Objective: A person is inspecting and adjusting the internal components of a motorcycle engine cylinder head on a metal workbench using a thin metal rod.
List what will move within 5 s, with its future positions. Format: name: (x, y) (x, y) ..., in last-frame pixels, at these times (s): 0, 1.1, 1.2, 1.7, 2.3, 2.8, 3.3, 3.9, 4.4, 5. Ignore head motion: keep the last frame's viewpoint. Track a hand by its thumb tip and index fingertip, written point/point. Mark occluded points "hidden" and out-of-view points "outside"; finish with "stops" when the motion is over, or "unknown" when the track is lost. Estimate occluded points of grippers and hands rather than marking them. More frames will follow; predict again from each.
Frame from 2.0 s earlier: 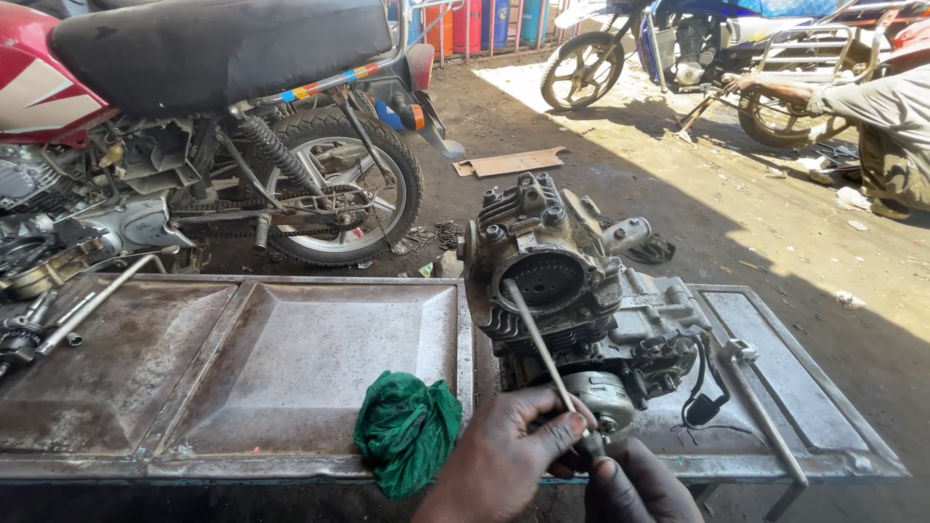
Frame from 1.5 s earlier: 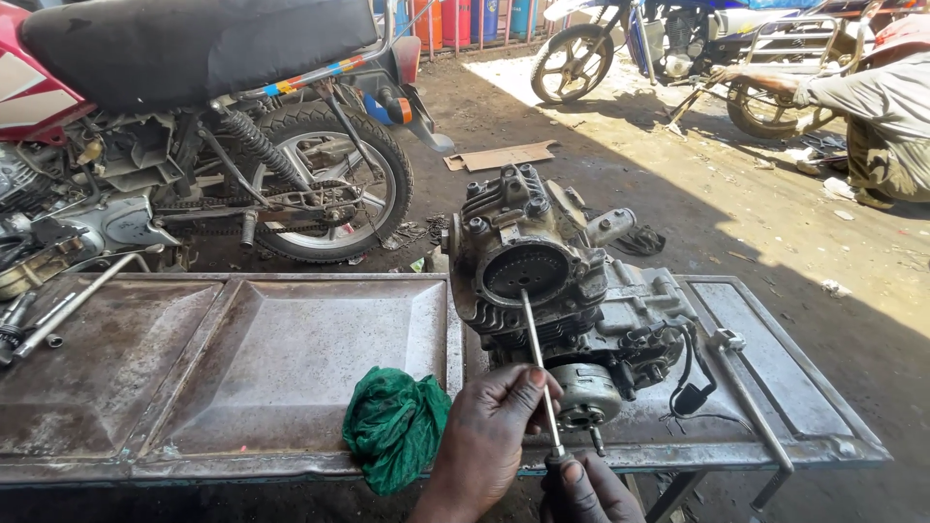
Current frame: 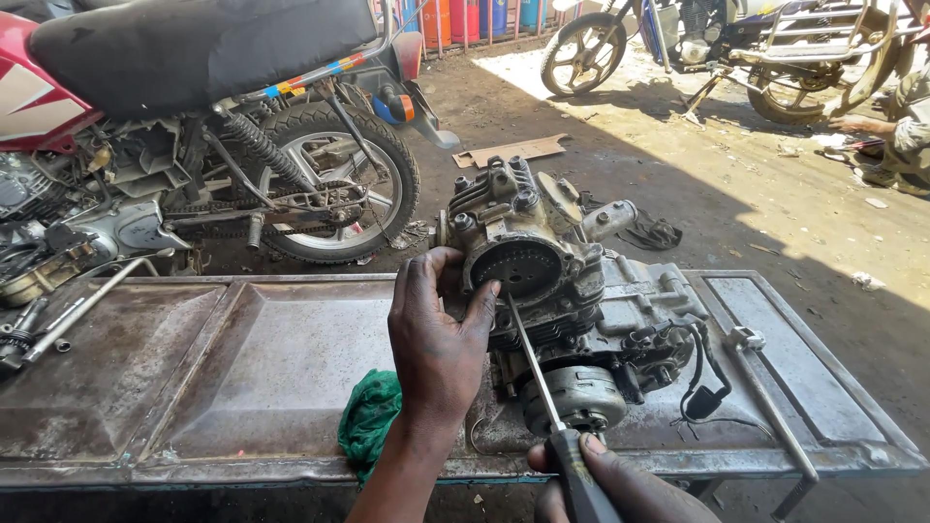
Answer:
long screwdriver with black handle: hidden (569, 421) (566, 420) (572, 416) (548, 415) (558, 423) (545, 412) (542, 407) (549, 421) (552, 402)
left hand: (493, 285)/(461, 259) (491, 277)/(459, 286) (491, 275)/(459, 283) (493, 271)/(461, 287) (493, 267)/(462, 289) (492, 270)/(462, 287) (489, 265)/(459, 289) (488, 269)/(459, 287) (505, 280)/(457, 279) (522, 278)/(475, 177)

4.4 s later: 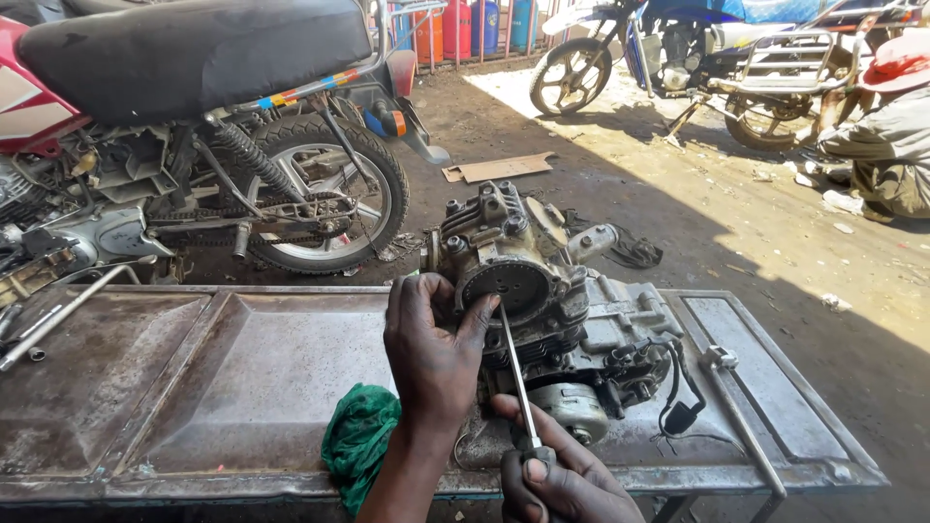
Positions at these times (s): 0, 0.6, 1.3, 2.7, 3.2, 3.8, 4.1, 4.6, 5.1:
long screwdriver with black handle: (532, 433) (535, 414) (519, 405) hidden hidden (537, 431) (523, 412) (553, 424) (544, 420)
left hand: (492, 296)/(447, 294) (509, 294)/(466, 197) (506, 293)/(465, 197) (502, 293)/(460, 197) (504, 292)/(459, 199) stops
right hand: (534, 468)/(498, 394) (544, 444)/(495, 383) (516, 418)/(480, 375) unknown

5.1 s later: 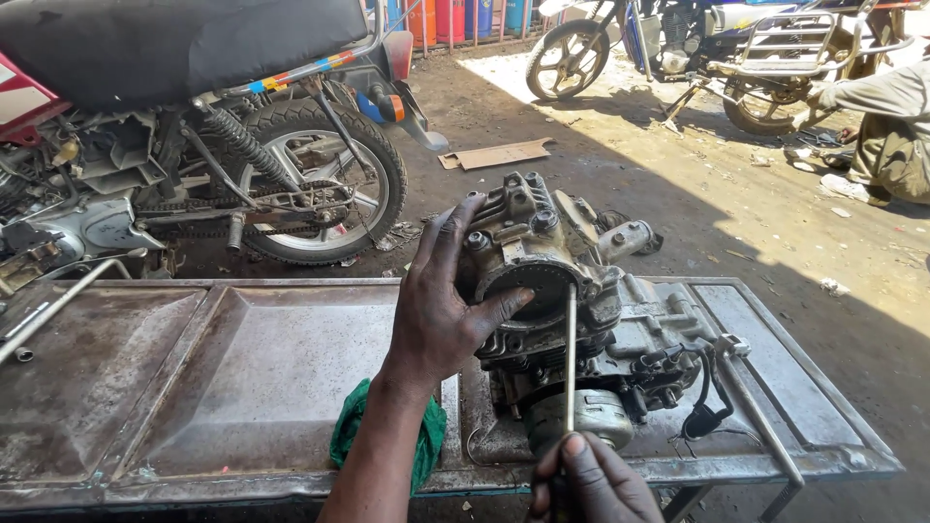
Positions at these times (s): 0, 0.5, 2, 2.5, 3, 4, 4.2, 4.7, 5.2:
long screwdriver with black handle: (570, 421) (670, 393) (566, 430) (554, 413) (570, 415) (601, 415) (604, 414) (627, 413) (741, 361)
right hand: (571, 440)/(541, 466) (669, 402)/(631, 411) (565, 444)/(539, 430) (558, 424)/(523, 419) (572, 422)/(536, 428) (604, 422)/(559, 426) (607, 419)/(561, 424) (629, 421)/(578, 428) (706, 353)/(689, 367)

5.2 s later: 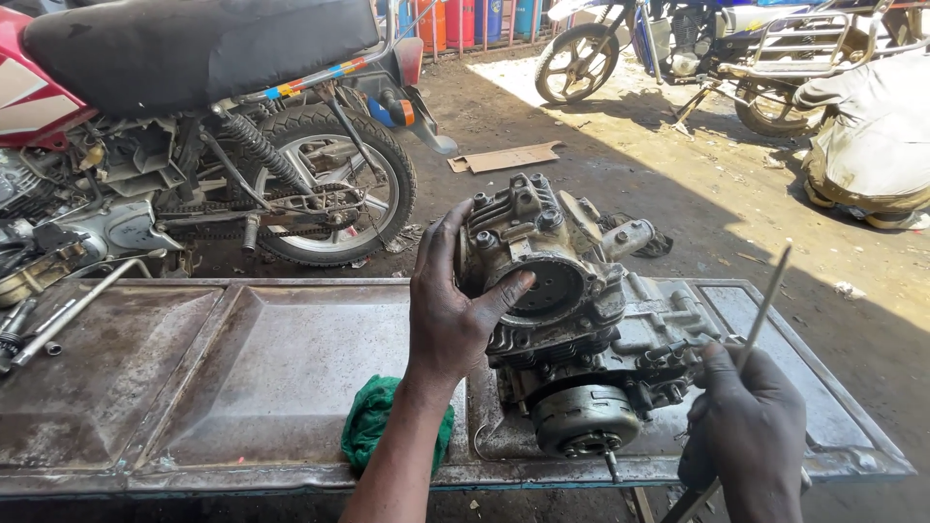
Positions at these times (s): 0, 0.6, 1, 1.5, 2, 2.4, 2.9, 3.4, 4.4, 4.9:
long screwdriver with black handle: (744, 356) (714, 389) (703, 393) (694, 386) (714, 356) (570, 257) (554, 248) (568, 246) (572, 243) (612, 323)
motorcycle engine with cylinder head: (575, 314) (574, 311) (560, 329) (542, 310) (514, 303) (518, 304) (507, 307) (512, 305) stops
left hand: (525, 273)/(472, 201) (526, 275)/(475, 213) (505, 291)/(446, 221) (478, 261)/(425, 199) (468, 243)/(421, 185) (470, 243)/(421, 186) (458, 247)/(408, 190) (467, 245)/(413, 197) (477, 243)/(415, 199) (480, 245)/(412, 197)
right hand: (709, 348)/(693, 362) (716, 361)/(697, 361) (702, 366)/(673, 386) (695, 347)/(670, 370) (702, 328)/(685, 336) (521, 275)/(552, 233) (495, 270)/(534, 262) (499, 258)/(537, 262) (505, 256)/(543, 270) (589, 337)/(602, 411)

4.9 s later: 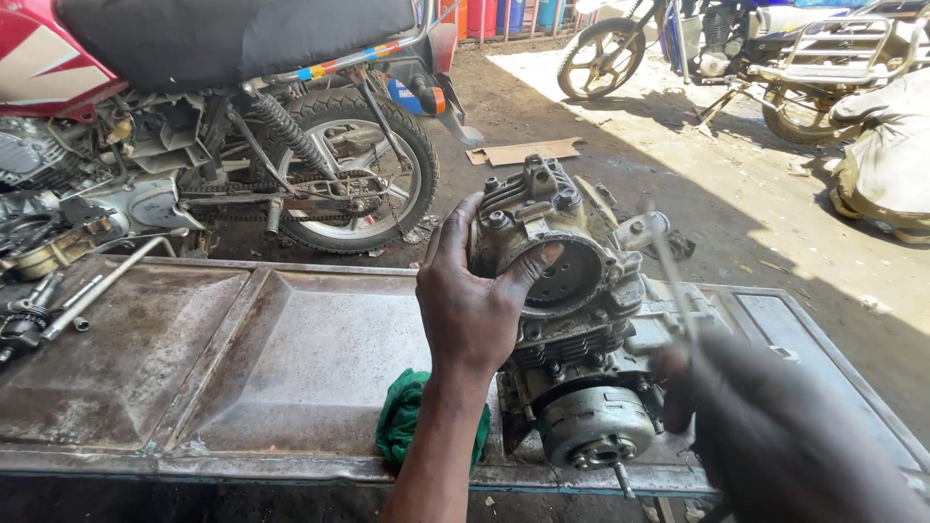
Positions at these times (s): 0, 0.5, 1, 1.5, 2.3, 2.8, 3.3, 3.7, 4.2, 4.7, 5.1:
long screwdriver with black handle: (690, 334) (630, 401) (609, 396) (639, 397) (631, 227) (634, 220) (634, 216) (629, 199) (636, 208) (720, 241) (722, 253)
motorcycle engine with cylinder head: (589, 311) (589, 311) (590, 312) (592, 309) (576, 307) (562, 308) (571, 303) (573, 295) (579, 297) (643, 311) (641, 314)
left hand: (553, 245)/(477, 191) (556, 249)/(481, 192) (558, 247)/(486, 197) (559, 243)/(486, 197) (550, 258)/(482, 182) (543, 254)/(478, 176) (525, 253)/(478, 172) (521, 241)/(463, 186) (525, 240)/(469, 189) (601, 272)/(536, 204) (604, 280)/(543, 208)
right hand: (666, 348)/(675, 426) (597, 399)/(571, 423) (579, 393)/(563, 417) (617, 406)/(576, 411) (569, 266)/(614, 238) (566, 266)/(605, 240) (569, 254)/(602, 240) (570, 231)/(599, 215) (575, 232)/(602, 214) (638, 266)/(687, 250) (647, 267)/(691, 256)

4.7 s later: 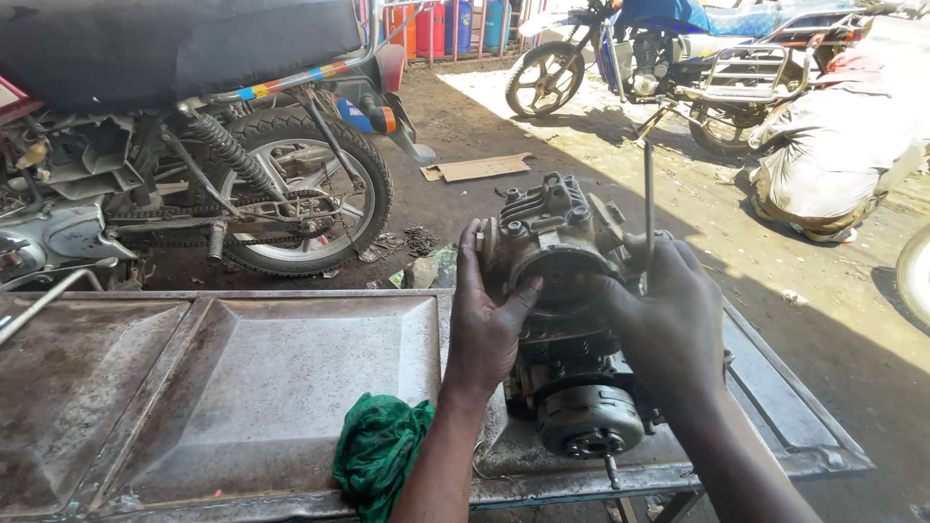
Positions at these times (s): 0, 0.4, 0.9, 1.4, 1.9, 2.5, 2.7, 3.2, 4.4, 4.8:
long screwdriver with black handle: (650, 247) (651, 257) (730, 360) (730, 358) (723, 346) (708, 334) (720, 339) (745, 317) (620, 256) (623, 255)
left hand: (545, 281)/(482, 218) (549, 288)/(488, 221) (544, 292)/(482, 234) (543, 304)/(513, 259) (566, 347)/(509, 277) (555, 333)/(506, 272) (548, 331)/(507, 272) (532, 296)/(475, 258) (534, 283)/(480, 225) (533, 283)/(479, 225)
right hand: (579, 273)/(622, 256) (586, 273)/(626, 262) (684, 334)/(698, 318) (679, 333)/(691, 325) (679, 320)/(682, 313) (671, 307)/(671, 306) (679, 310)/(677, 309) (691, 296)/(693, 284) (565, 283)/(591, 252) (570, 279)/(593, 255)

